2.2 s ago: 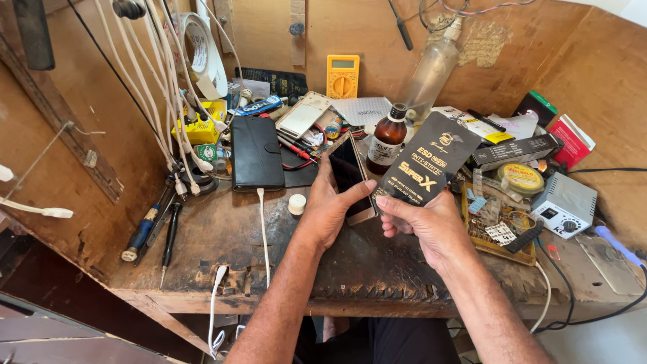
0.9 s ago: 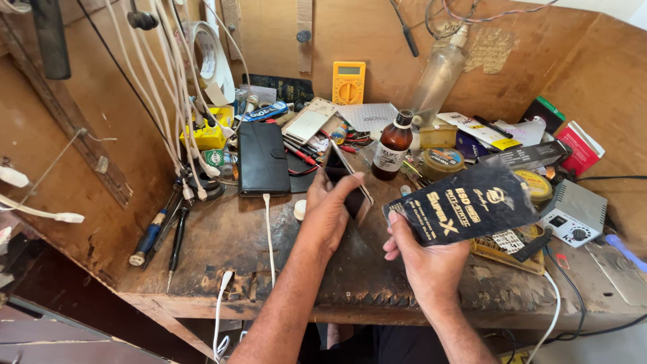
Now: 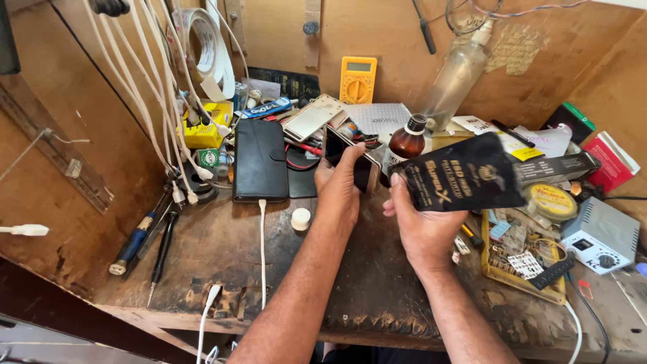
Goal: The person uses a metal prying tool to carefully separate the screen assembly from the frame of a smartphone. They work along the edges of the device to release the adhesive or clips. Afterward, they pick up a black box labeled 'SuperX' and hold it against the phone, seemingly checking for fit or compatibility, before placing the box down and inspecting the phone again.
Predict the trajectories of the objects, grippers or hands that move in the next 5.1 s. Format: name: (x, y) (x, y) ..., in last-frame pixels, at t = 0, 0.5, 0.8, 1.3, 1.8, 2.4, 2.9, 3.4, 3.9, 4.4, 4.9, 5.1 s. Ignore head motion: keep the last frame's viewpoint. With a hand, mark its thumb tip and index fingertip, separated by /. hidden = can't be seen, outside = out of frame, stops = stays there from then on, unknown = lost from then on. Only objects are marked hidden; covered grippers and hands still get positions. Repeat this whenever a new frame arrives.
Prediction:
black SuperX screen protector pack: (457, 176) (448, 172) (440, 173) (443, 171) (444, 170) (440, 171) (437, 171) (430, 174) stops
right hand: (396, 176)/(404, 177) (391, 180)/(397, 181) (389, 185)/(396, 184) (389, 188)/(392, 189) (388, 188)/(390, 190) (386, 190)/(389, 192) (383, 192)/(387, 193) (381, 194)/(383, 195) stops

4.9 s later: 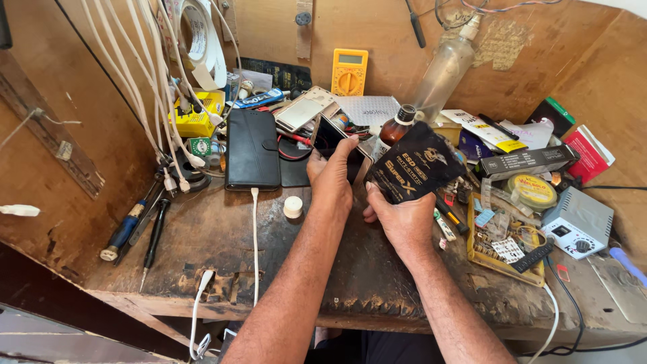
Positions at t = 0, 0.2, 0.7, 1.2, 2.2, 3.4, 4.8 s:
gold smartphone: (340, 150) (339, 150) (342, 150) (344, 151) (313, 170) (281, 169) (279, 171)
black SuperX screen protector pack: (416, 165) (415, 165) (411, 166) (426, 156) (404, 139) (351, 132) (360, 135)
left hand: (353, 139)/(337, 131) (353, 139)/(336, 131) (352, 140)/(339, 133) (350, 132)/(333, 129) (293, 170)/(283, 160) (311, 194)/(301, 139) (312, 196)/(293, 133)
right hand: (369, 185)/(372, 186) (369, 186)/(372, 188) (369, 187)/(372, 190) (378, 179)/(380, 184) (377, 178)/(372, 179) (332, 170)/(331, 174) (330, 173)/(331, 176)

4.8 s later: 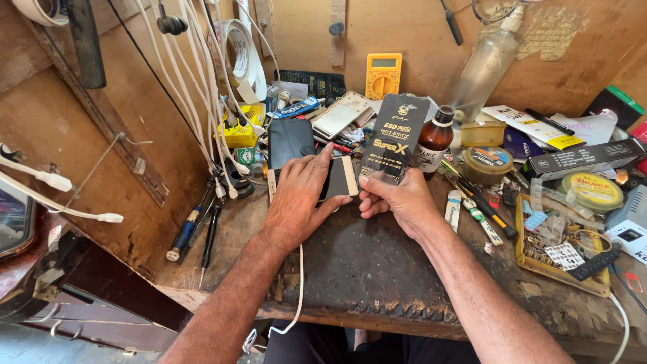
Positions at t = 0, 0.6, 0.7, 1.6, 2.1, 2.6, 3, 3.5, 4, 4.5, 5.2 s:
gold smartphone: (315, 179) (312, 182) (312, 182) (311, 180) (307, 176) (303, 178) stops
black SuperX screen protector pack: (394, 140) (392, 136) (391, 136) (384, 143) (359, 141) stops
brown bottle with white label: (434, 142) (434, 142) (434, 142) (434, 142) (434, 142) (417, 135) (389, 144) (367, 143) (360, 145) (367, 144) (367, 140)
left hand: (347, 202)/(327, 143) (346, 203)/(322, 139) (345, 204)/(323, 139) (342, 201)/(310, 134) (338, 195)/(301, 130) (336, 196)/(298, 133) stops
right hand: (364, 180)/(365, 182) (362, 180)/(365, 182) (361, 179)/(364, 181) (370, 169)/(366, 177) (414, 167)/(462, 136) (400, 151)/(425, 120) (409, 160)/(386, 118) (382, 141)/(361, 123) (379, 134)/(358, 123) (383, 133)/(363, 121) (381, 134)/(365, 121)

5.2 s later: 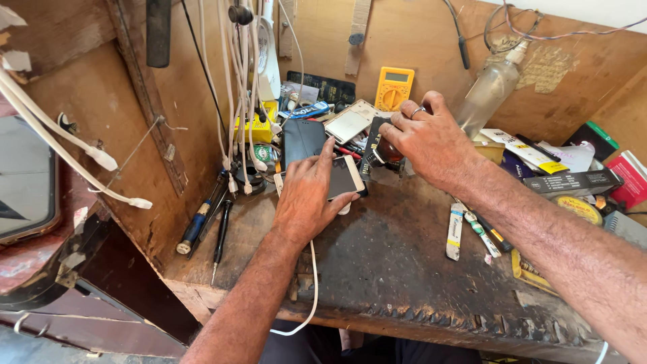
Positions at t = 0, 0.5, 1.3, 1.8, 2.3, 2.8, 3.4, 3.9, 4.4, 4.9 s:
gold smartphone: (322, 179) (323, 180) (328, 171) (315, 170) (314, 168) (325, 172) (329, 171) (329, 173) (326, 171) (323, 164)
black SuperX screen protector pack: (375, 147) (375, 147) (375, 147) (375, 147) (388, 142) (407, 149) (412, 146) (409, 150) (404, 152) (412, 152)
brown bottle with white label: (392, 149) (436, 117) (441, 169) stops
left hand: (354, 199)/(327, 137) (354, 200)/(326, 137) (358, 196)/(339, 122) (346, 199)/(333, 123) (340, 196)/(333, 124) (350, 197)/(349, 140) (356, 195)/(350, 138) (354, 197)/(350, 139) (352, 195)/(346, 137) (352, 185)/(333, 128)
right hand: (405, 144)/(392, 130) (412, 142)/(434, 105) (415, 176)/(458, 158) (400, 178)/(391, 193) (365, 172)/(366, 176) (369, 181)/(372, 181) (371, 178)/(374, 180) (370, 182)/(374, 184) (364, 190)/(369, 191) (371, 181)/(374, 187)

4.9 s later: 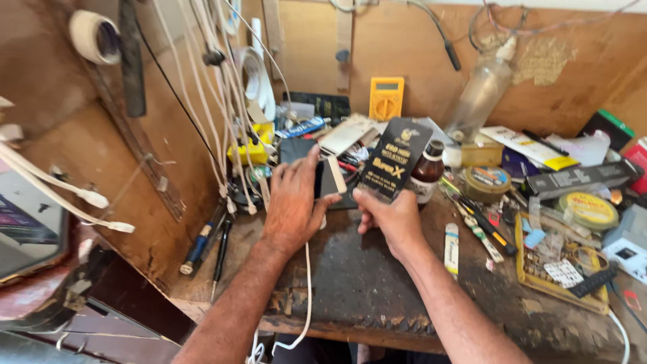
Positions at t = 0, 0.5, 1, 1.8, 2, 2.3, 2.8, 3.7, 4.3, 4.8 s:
gold smartphone: (306, 182) (317, 166) (311, 188) (357, 175) (350, 182) (341, 181) (354, 193) (332, 164) (338, 165) (341, 167)
black SuperX screen protector pack: (394, 162) (375, 168) (369, 184) (355, 206) stops
flat white and yellow prying tool: (451, 250) (451, 250) (451, 250) (451, 250) (451, 250) (451, 250) (451, 250) (449, 235) (393, 184) (364, 168)
left hand: (338, 199)/(311, 147) (339, 149)/(305, 129) (314, 146)/(307, 144) (324, 157)/(346, 152) (329, 160)/(347, 157) (326, 168)/(325, 154) (354, 207)/(338, 136) (332, 155)/(327, 148) (327, 162)/(322, 153) (328, 164)/(324, 153)
right hand: (357, 194)/(361, 199) (348, 198)/(359, 201) (362, 190)/(387, 171) (385, 183)/(374, 194) (383, 185)/(369, 194) (390, 178)/(367, 192) (386, 181)/(377, 192) (436, 242)/(461, 235) (398, 199)/(400, 191) (367, 174)/(372, 158)

